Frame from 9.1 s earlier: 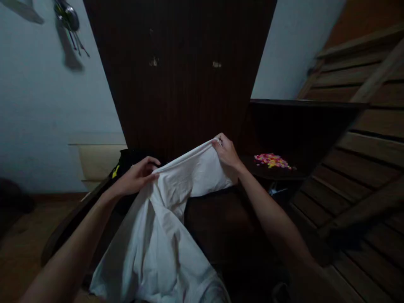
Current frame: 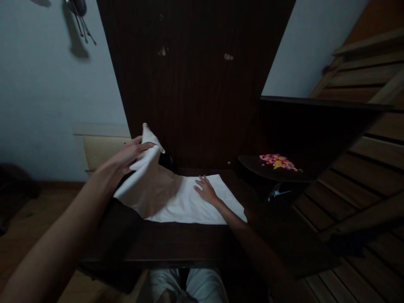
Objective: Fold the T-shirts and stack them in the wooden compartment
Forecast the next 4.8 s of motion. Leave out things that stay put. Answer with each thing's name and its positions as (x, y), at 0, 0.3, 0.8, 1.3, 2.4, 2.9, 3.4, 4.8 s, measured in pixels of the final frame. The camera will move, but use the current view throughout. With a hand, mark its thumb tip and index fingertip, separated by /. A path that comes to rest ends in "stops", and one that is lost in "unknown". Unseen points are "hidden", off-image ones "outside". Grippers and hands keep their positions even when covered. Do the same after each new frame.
white T-shirt: (174, 192) (197, 194) (204, 200) (203, 201) (173, 198) (170, 200) (174, 198) (176, 198)
right hand: (193, 186)/(193, 181) (216, 172)/(200, 177) (219, 189)/(217, 186) unknown

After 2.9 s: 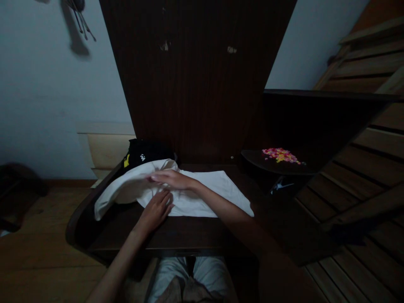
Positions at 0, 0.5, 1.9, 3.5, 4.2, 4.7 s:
white T-shirt: (177, 194) (180, 192) (182, 192) (173, 189) (193, 190) (204, 197)
left hand: (173, 206)/(173, 197) (165, 214)/(162, 205) unknown
right hand: (152, 178)/(144, 178) (215, 213)/(205, 206) (226, 205)/(221, 204) (185, 190)/(187, 179) (210, 159)/(193, 162) (220, 190)/(217, 177)

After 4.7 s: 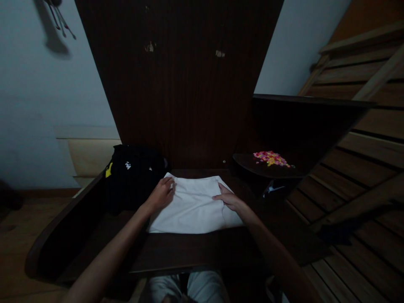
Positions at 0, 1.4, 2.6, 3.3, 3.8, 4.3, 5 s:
white T-shirt: (196, 205) (204, 205) (199, 208) (200, 208) (201, 206) stops
left hand: (173, 189)/(176, 185) (158, 228)/(177, 213) (157, 231)/(175, 215) (178, 235)/(192, 223) (204, 238)/(212, 227) (235, 238)/(240, 228) (238, 230)/(246, 221)
right hand: (212, 198)/(209, 183) (237, 214)/(229, 194) (175, 176)/(176, 172) (192, 177)/(193, 177) (210, 180)/(211, 180) (222, 184)/(225, 182) (223, 177)/(225, 175)

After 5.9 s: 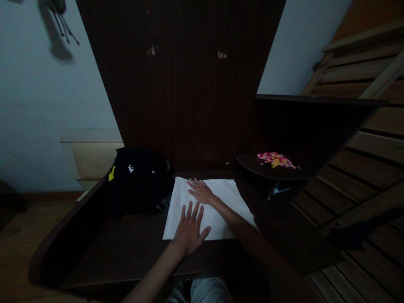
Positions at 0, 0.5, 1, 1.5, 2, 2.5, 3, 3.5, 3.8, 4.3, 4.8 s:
white T-shirt: (209, 209) (210, 210) (211, 201) (211, 198) (211, 196) (213, 198) (213, 194) (213, 186) (212, 186) (209, 190) (209, 190)
left hand: (208, 230)/(204, 209) (197, 203)/(190, 190) (199, 186)/(191, 178) (189, 177)/(185, 178) (185, 175)/(181, 175) (187, 178)/(187, 175) (202, 190)/(195, 180) (202, 186)/(195, 177) (202, 185)/(196, 178) unknown
right hand: (188, 192)/(186, 184) (218, 192)/(223, 184) unknown

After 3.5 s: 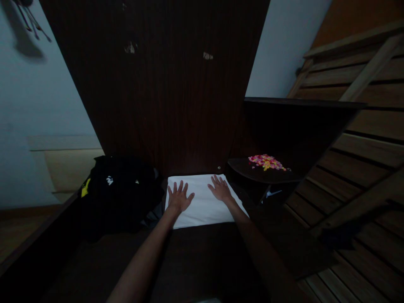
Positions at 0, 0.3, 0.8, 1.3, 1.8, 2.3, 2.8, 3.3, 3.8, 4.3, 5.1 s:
black T-shirt with white and yellow print: (114, 190) (114, 190) (114, 190) (114, 190) (114, 190) (114, 190) (115, 193) (119, 199) (160, 216) (179, 203) (185, 204)

